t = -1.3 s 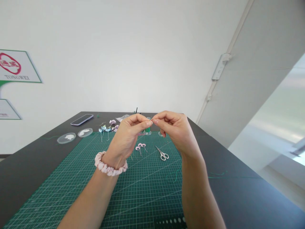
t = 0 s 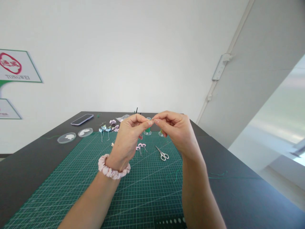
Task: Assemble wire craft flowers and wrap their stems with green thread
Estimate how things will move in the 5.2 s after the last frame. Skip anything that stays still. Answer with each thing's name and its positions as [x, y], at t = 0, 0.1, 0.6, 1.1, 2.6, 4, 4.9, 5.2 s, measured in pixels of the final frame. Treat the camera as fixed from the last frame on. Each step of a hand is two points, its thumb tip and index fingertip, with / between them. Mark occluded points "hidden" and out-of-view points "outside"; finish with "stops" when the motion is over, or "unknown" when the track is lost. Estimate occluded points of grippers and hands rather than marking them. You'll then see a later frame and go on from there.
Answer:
left hand: [155, 123]/[148, 126] [156, 124]/[148, 126] [156, 122]/[148, 125] [151, 118]/[147, 122] [154, 122]/[150, 126] [152, 119]/[151, 122] [150, 117]/[151, 122] [150, 117]/[152, 123]
right hand: [153, 120]/[152, 124] [154, 120]/[152, 125] [154, 122]/[150, 127] [150, 116]/[149, 122] [153, 120]/[153, 123] [153, 120]/[156, 125] [155, 117]/[153, 118] [152, 115]/[153, 120]

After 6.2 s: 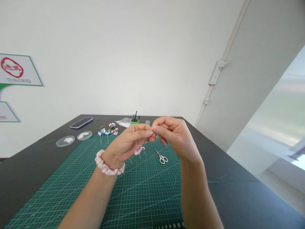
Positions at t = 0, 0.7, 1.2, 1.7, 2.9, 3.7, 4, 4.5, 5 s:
pink wire flower petal with thread-wrapped stem: [138, 150] [142, 147] [143, 143] [140, 142] hidden [147, 151] [148, 146] [144, 143] [143, 142]
left hand: [157, 132]/[153, 140] [153, 126]/[149, 132] [153, 127]/[146, 134] [154, 127]/[148, 131] [151, 125]/[149, 130] [158, 129]/[157, 137] [157, 129]/[154, 135] [156, 129]/[152, 131] [154, 126]/[150, 131]
right hand: [151, 126]/[153, 133] [152, 126]/[153, 131] [151, 126]/[153, 132] [152, 125]/[153, 129] [152, 121]/[151, 125] [154, 123]/[156, 129] [157, 120]/[157, 126] [156, 122]/[156, 126] [157, 122]/[155, 122]

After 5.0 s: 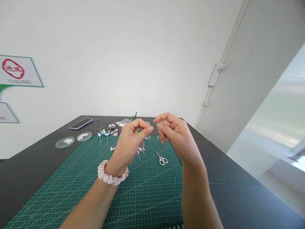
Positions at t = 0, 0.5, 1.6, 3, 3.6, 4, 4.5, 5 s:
pink wire flower petal with thread-wrapped stem: [143, 144] hidden hidden hidden [136, 154] [139, 148] [139, 141] [140, 139]
left hand: [154, 128]/[150, 133] [152, 127]/[149, 133] [150, 127]/[151, 132] [156, 132]/[153, 137] [154, 136]/[151, 142] [152, 129]/[151, 135] [150, 126]/[147, 130] [150, 123]/[148, 127]
right hand: [157, 124]/[155, 124] [154, 125]/[153, 129] [155, 125]/[156, 134] [156, 131]/[162, 138] [152, 134]/[156, 142] [153, 124]/[154, 135] [149, 126]/[152, 132] [149, 123]/[152, 130]

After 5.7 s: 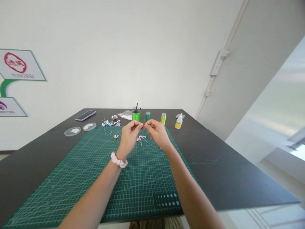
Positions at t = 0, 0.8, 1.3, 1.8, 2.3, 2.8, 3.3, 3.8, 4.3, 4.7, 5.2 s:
left hand: [143, 124]/[144, 127] [139, 134]/[140, 137] [139, 136]/[139, 138] [139, 137]/[140, 138] [139, 137]/[140, 138] [139, 137]/[140, 138] [138, 137]/[140, 138] [140, 137]/[141, 138] [141, 137]/[142, 141] [139, 141]/[139, 145] [140, 141]/[139, 144]
right hand: [145, 124]/[146, 129] [141, 135]/[140, 139] [139, 137]/[140, 141] [139, 138]/[140, 141] [139, 138]/[139, 142] [140, 138]/[139, 140] [140, 138]/[140, 141] [143, 135]/[142, 140] [143, 137]/[142, 140] [139, 139]/[140, 143] [139, 138]/[141, 143]

